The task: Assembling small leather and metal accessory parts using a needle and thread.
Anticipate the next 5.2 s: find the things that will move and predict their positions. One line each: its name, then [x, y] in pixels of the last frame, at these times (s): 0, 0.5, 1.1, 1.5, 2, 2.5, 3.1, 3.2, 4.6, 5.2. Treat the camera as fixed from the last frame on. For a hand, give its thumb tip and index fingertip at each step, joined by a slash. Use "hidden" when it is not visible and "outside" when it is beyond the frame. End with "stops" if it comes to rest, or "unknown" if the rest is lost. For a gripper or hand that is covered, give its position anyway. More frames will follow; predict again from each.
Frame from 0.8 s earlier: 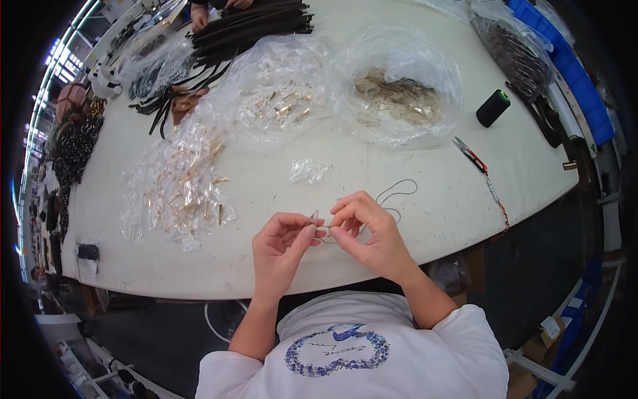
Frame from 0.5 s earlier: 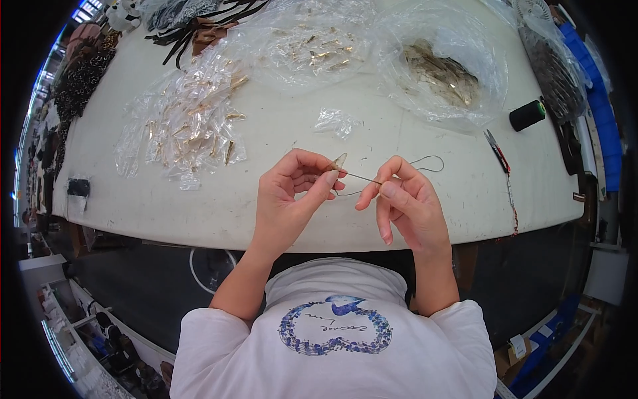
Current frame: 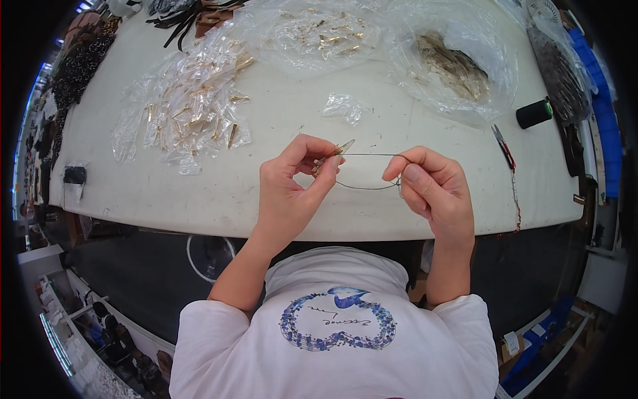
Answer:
small translucent horn toggle piece: [337, 153] [353, 170] [352, 169] [340, 158] [319, 136] [289, 126] [344, 135] [340, 133] [318, 130] [341, 138]
needle with dark thread: [384, 170] [366, 155] [368, 147] [355, 160] [353, 155] [375, 146] [406, 135] [405, 136] [382, 151] [402, 141]
left hand: [333, 161]/[335, 153] [351, 177]/[354, 170] [354, 173]/[355, 165] [340, 158]/[343, 151] [315, 137]/[318, 137] [283, 126]/[285, 127] [337, 142]/[333, 141] [333, 139]/[329, 138] [310, 133]/[315, 133] [336, 144]/[337, 141]
right hand: [407, 169]/[385, 171] [374, 138]/[351, 140] [390, 130]/[367, 129] [373, 201]/[348, 201] [388, 175]/[364, 175] [428, 128]/[417, 128] [342, 161]/[347, 141] [338, 161]/[345, 149] [377, 153]/[361, 158] [343, 161]/[354, 154]

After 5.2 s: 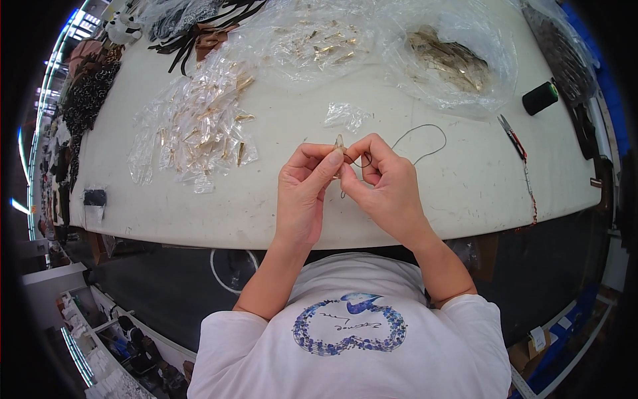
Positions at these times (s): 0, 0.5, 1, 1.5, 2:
small translucent horn toggle piece: [339, 149] [338, 152] [274, 141] [310, 144] [366, 186]
needle with dark thread: [401, 145] [398, 148] [390, 171] [426, 171] [435, 179]
left hand: [334, 154]/[336, 152] [335, 155]/[336, 155] [271, 142]/[276, 141] [306, 146]/[307, 147] [365, 186]/[364, 186]
right hand: [344, 171]/[354, 162] [351, 166]/[353, 160] [478, 167]/[469, 179] [504, 169]/[497, 166] [379, 185]/[374, 174]

